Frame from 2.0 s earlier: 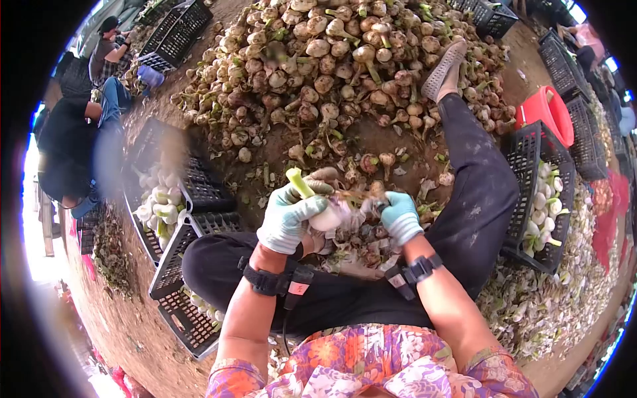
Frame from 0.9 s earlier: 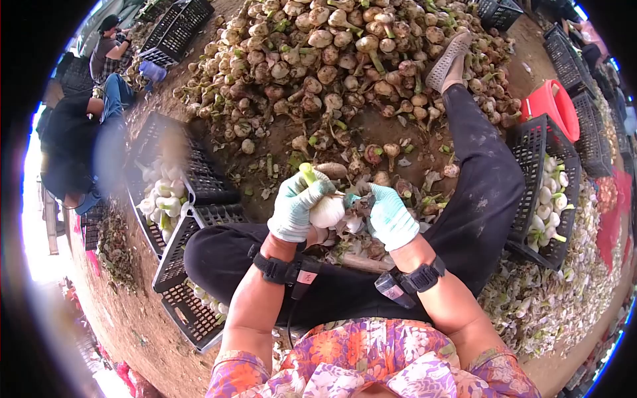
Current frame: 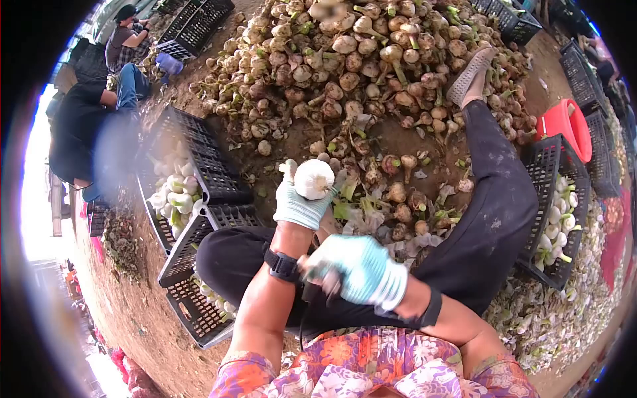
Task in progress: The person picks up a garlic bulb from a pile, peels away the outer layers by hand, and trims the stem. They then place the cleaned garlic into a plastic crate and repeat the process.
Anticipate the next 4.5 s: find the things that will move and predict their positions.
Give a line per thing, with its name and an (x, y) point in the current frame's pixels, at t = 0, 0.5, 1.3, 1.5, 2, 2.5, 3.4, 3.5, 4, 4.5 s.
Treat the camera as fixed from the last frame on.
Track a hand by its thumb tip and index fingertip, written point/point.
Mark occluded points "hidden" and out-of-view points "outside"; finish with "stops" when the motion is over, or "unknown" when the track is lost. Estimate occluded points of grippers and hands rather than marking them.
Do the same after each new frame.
garlic bulb with green stem: hidden hidden (385, 198) (372, 206) (358, 207) (360, 189) (348, 221) (345, 222) (337, 202) (331, 197)
left hand: (288, 160)/(317, 155) (290, 140)/(297, 139) (390, 229)/(382, 174) (377, 233)/(371, 180) (364, 229)/(366, 179) (341, 183)/(337, 160) (341, 214)/(361, 172) (336, 218)/(362, 175) (322, 186)/(334, 168) (323, 181)/(326, 171)
right hand: (329, 263)/(317, 255) (390, 216)/(381, 207) (395, 196)/(387, 181) (391, 210)/(381, 193) (383, 199)/(376, 190) (400, 188)/(388, 178) (375, 218)/(364, 203) (375, 215)/(364, 207) (393, 207)/(386, 197) (365, 205)/(365, 198)

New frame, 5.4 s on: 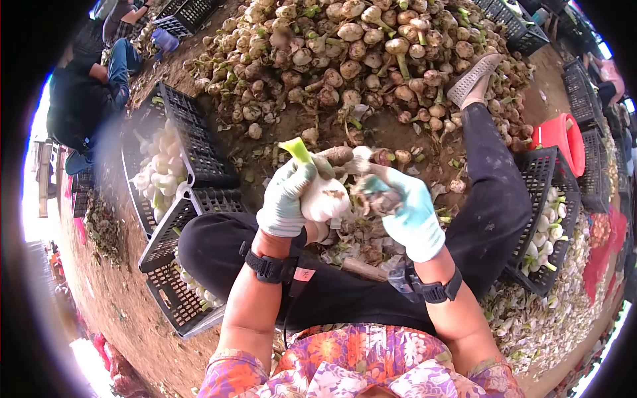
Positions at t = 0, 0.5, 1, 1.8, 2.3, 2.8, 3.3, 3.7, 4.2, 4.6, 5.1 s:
garlic bulb with green stem: (323, 198) (300, 190) (279, 180) (299, 208) (282, 197) (152, 142) hidden hidden hidden hidden hidden
garlic bulb with brown skin: hidden hidden hidden hidden hidden hidden hidden (369, 184) (365, 206) (358, 207) (360, 210)
left hand: (297, 165)/(321, 169) (262, 151)/(290, 147) (248, 149)/(275, 141) (271, 163)/(301, 180) (251, 161)/(279, 154) (168, 145)/(176, 125) (323, 164)/(307, 160) (373, 190)/(370, 169) (372, 217)/(368, 184) (365, 220)/(365, 186) (363, 225)/(375, 188)
right hand: (372, 196)/(361, 170) (378, 201)/(364, 183) (340, 242)/(338, 232) (332, 209)/(320, 196) (328, 209)/(332, 183) (346, 219)/(341, 204) (391, 185)/(384, 174) (391, 193)/(387, 182) (389, 206)/(383, 191) (383, 209)/(376, 193) (390, 208)/(392, 194)

